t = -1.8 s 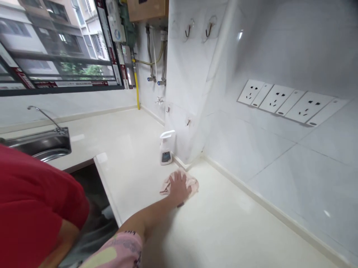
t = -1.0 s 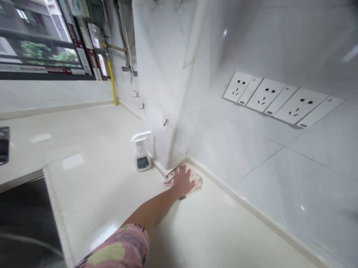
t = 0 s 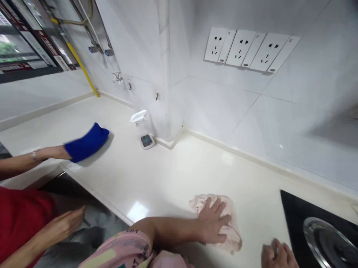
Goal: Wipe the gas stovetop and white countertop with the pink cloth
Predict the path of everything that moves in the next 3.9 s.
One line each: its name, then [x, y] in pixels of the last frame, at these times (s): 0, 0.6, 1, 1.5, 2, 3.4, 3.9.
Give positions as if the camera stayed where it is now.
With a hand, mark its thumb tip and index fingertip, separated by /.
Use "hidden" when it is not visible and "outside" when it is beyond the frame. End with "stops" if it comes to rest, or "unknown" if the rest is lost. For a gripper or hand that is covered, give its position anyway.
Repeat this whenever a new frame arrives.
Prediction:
pink cloth: [218, 221] [145, 183] [177, 196] [238, 211] [246, 222] [266, 199] [210, 173]
left hand: [228, 241]/[232, 218] [154, 182]/[151, 172] [187, 199]/[183, 185] [257, 228]/[249, 207] [202, 205]/[200, 193] [197, 206]/[195, 193] [198, 207]/[196, 195]
right hand: [267, 246]/[275, 234] [272, 249]/[277, 240] [272, 249]/[276, 240] [273, 247]/[275, 238] [273, 237]/[267, 222] [260, 190]/[265, 185] [202, 170]/[205, 159]

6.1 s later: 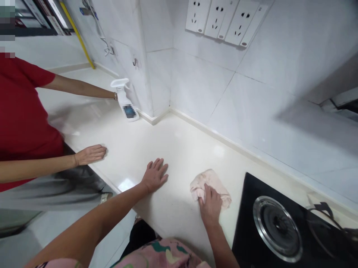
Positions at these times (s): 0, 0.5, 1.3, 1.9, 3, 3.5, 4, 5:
pink cloth: [209, 189] [201, 193] [217, 185] [215, 186] [216, 153] [223, 186] [216, 215] [179, 156]
right hand: [204, 197]/[206, 185] [208, 190]/[206, 191] [193, 185]/[195, 174] [227, 190]/[232, 184] [208, 151]/[212, 146] [216, 184]/[221, 178] [208, 215]/[212, 204] [173, 157]/[176, 149]

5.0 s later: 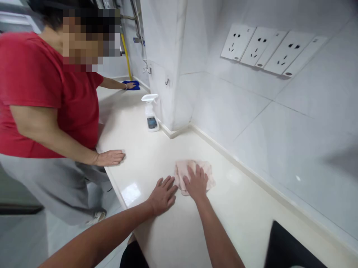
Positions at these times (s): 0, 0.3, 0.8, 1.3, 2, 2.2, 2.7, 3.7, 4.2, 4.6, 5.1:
pink cloth: [193, 176] [231, 203] [196, 228] [193, 229] [193, 229] [193, 229] [196, 229] [160, 168] [140, 195] [156, 162] [177, 155]
left hand: [174, 197]/[178, 186] [175, 195]/[178, 185] [175, 194]/[178, 185] [174, 194]/[178, 185] [173, 193]/[177, 185] [175, 196]/[180, 188] [197, 255]/[207, 236] [167, 170]/[168, 161] [145, 194]/[152, 183] [164, 162]/[164, 153] [183, 157]/[184, 149]
right hand: [186, 177]/[190, 167] [221, 197]/[227, 192] [190, 225]/[195, 214] [249, 263]/[253, 250] [248, 260]/[257, 251] [248, 258]/[257, 251] [249, 257]/[258, 251] [248, 256]/[257, 251] [244, 257]/[256, 253] unknown

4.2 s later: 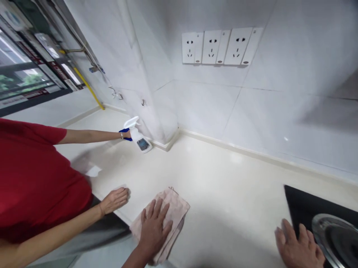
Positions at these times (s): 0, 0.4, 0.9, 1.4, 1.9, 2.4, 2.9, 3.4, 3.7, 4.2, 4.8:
pink cloth: [161, 223] [163, 182] [180, 165] [149, 226] [158, 199] [221, 206] [180, 211] [158, 221] [155, 218] [200, 223] [236, 227]
left hand: [166, 220]/[168, 205] [170, 178]/[167, 170] [186, 165]/[184, 157] [154, 223]/[156, 207] [166, 194]/[164, 184] [233, 214]/[231, 197] [187, 211]/[187, 197] [165, 219]/[167, 204] [164, 214]/[164, 201] [211, 228]/[211, 212] [200, 217]/[201, 203]

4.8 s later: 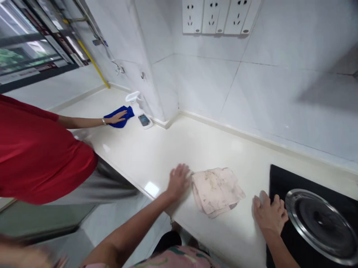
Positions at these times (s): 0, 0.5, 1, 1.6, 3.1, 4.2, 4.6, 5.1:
pink cloth: [217, 191] [211, 190] [212, 221] [246, 232] [192, 151] [219, 143] [254, 159] [231, 148]
left hand: [188, 181]/[190, 172] [161, 173]/[160, 165] [161, 172]/[159, 165] [160, 169]/[158, 163] [158, 174]/[157, 167] stops
right hand: [257, 198]/[263, 192] [194, 185]/[200, 174] [199, 231]/[199, 210] [246, 242]/[242, 229] [183, 151]/[183, 144] [212, 138]/[215, 133] [247, 152]/[249, 147] [223, 143]/[229, 138]

